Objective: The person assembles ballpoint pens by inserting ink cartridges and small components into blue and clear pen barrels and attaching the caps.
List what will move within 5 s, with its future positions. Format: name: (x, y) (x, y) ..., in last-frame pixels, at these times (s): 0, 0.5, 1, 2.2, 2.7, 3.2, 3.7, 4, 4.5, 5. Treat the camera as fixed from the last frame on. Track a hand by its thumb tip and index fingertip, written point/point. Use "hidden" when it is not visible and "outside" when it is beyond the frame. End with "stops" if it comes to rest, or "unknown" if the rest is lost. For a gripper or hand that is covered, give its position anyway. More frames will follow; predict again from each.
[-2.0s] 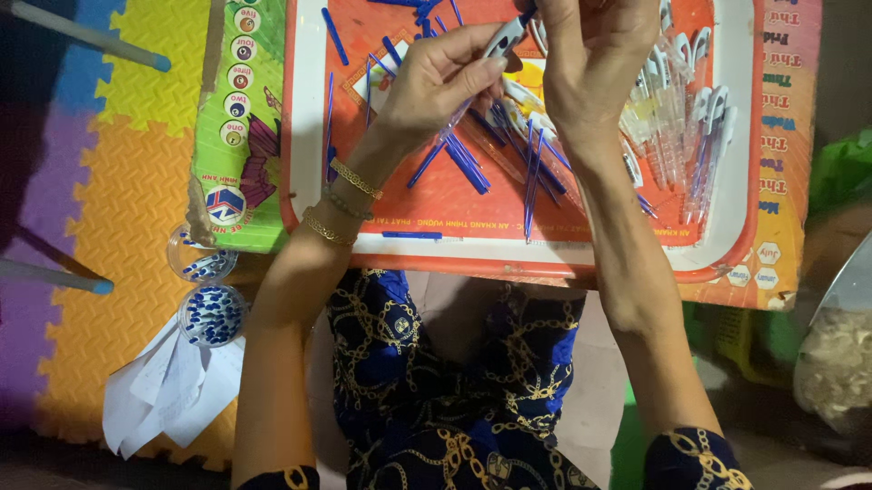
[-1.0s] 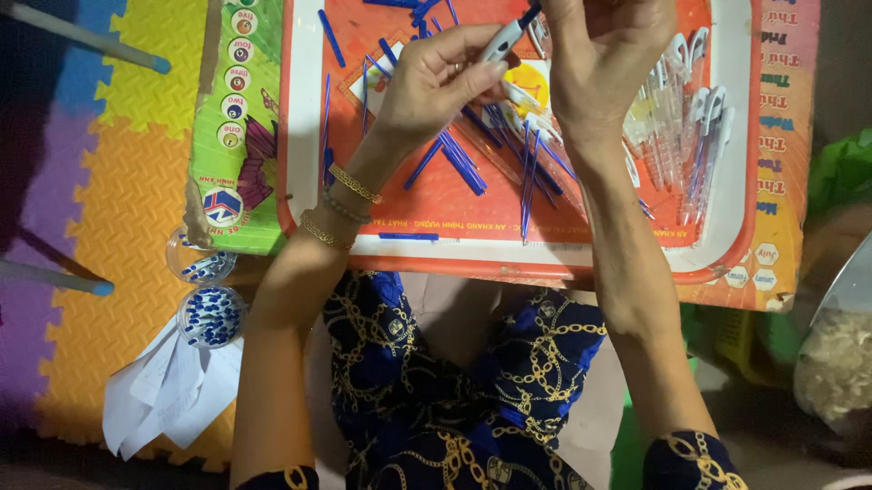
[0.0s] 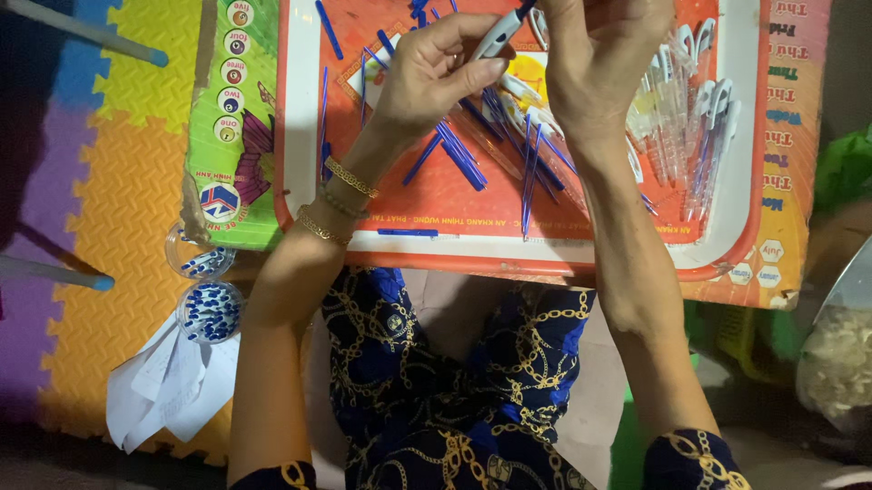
clear pen barrel with white clip: (471, 65) (476, 63) (463, 47) (476, 87) (479, 85) (474, 71) (466, 70) (460, 72) (475, 75) (461, 80)
left hand: (500, 65)/(511, 31) (492, 59)/(507, 17) (490, 54)/(501, 12) (490, 61)/(517, 61) (493, 59)/(520, 34) (487, 45)/(511, 50) (494, 54)/(519, 16) (488, 39)/(514, 7) (491, 43)/(520, 26) (482, 38)/(510, 19)

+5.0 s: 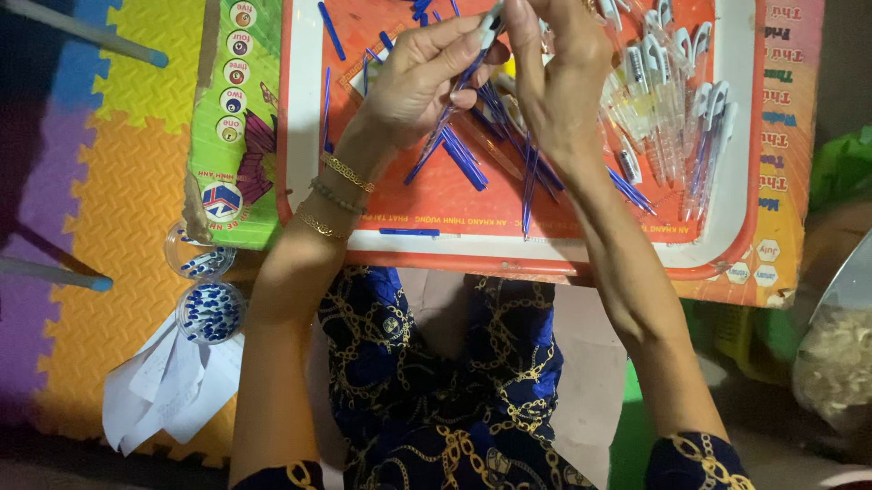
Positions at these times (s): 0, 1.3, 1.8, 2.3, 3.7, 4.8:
left hand: (482, 41)/(509, 22) (480, 52)/(508, 32) (487, 55)/(513, 38) (478, 48)/(501, 28) (487, 57)/(509, 41) (481, 59)/(503, 50)

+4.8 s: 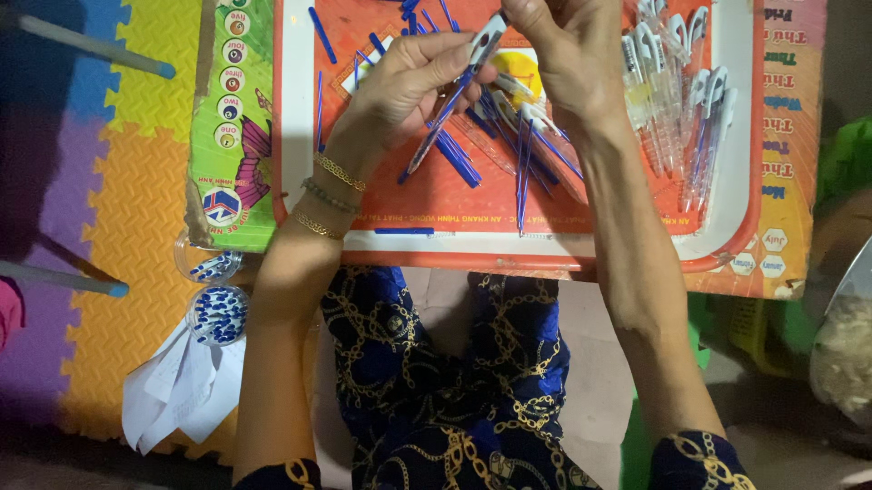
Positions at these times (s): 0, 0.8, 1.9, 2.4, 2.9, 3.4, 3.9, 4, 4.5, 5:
clear pen barrel with white clip: (456, 94) (462, 92) (456, 96) (469, 96) (469, 100) (463, 98) (468, 100) (466, 104) (472, 108) (462, 107)
blue plastic pen insert tube: (505, 15) (508, 16) hidden (495, 10) (499, 12) (489, 9) (505, 19) (506, 23) hidden hidden
left hand: (468, 54)/(492, 44) (473, 57)/(495, 50) (465, 40)/(485, 18) (478, 55)/(495, 42) (481, 61)/(499, 45) (475, 55)/(490, 36) (482, 67)/(503, 40) (481, 73)/(501, 42) (489, 78)/(503, 43) (482, 63)/(493, 34)
right hand: outside outside/(526, 0) (486, 5)/(479, 31) outside outside/(505, 5) outside/(495, 12) outside/(509, 22) outside/(510, 18) (498, 2)/outside (492, 15)/(491, 27)

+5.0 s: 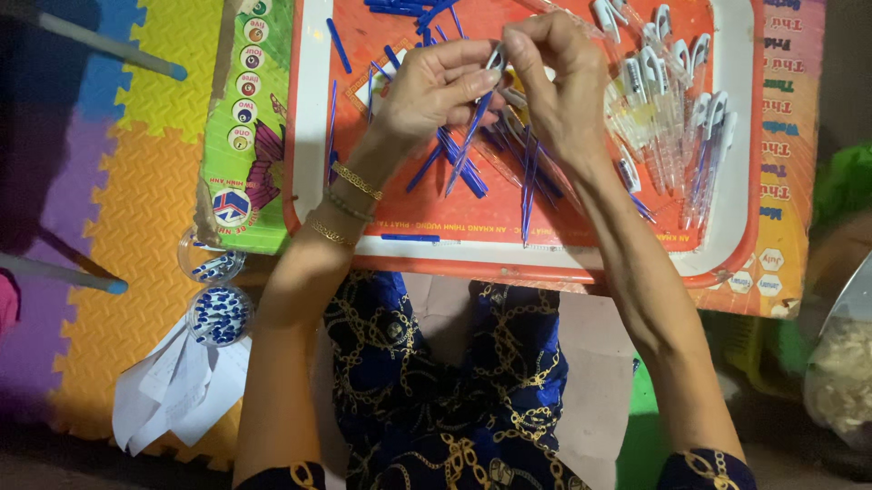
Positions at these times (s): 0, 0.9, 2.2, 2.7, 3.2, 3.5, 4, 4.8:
clear pen barrel with white clip: (474, 120) (469, 109) (467, 93) (492, 84) (505, 95) (494, 110) (487, 103) (488, 113)
blue plastic pen insert tube: hidden (523, 39) hidden hidden (533, 1) (541, 27) (556, 34) (549, 30)
left hand: (496, 78)/(507, 51) (487, 71)/(511, 49) (473, 44)/(478, 13) (503, 20)/outside (529, 45)/outside (517, 66)/(526, 37) (512, 64)/(526, 48) (513, 58)/(533, 37)
right hand: (509, 33)/(506, 45) (535, 19)/(523, 24) (536, 22)/(525, 35) (541, 19)/(524, 22) (564, 0)/outside (548, 9)/(526, 9) outside/(562, 38) (540, 22)/(542, 51)

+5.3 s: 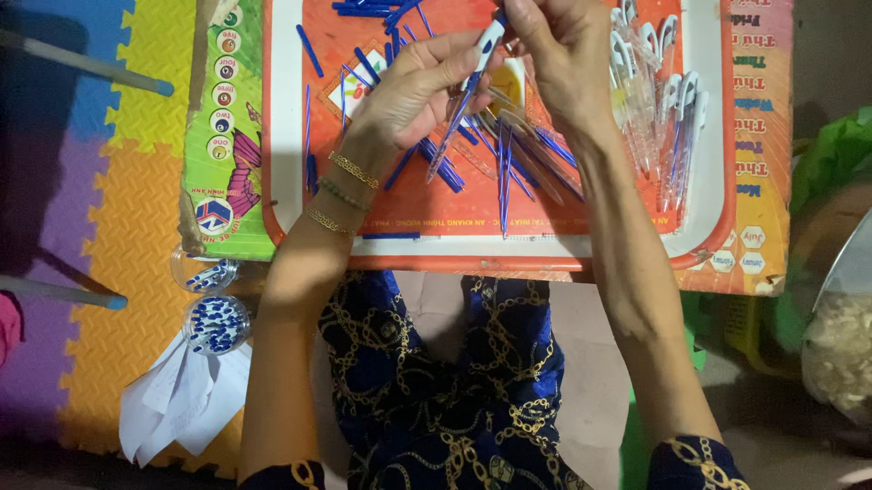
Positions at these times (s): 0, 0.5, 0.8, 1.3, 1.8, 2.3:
right hand: outside/(501, 30) outside/(514, 33) outside/(524, 13) outside/(512, 25) (501, 12)/(500, 46) outside/(511, 32)

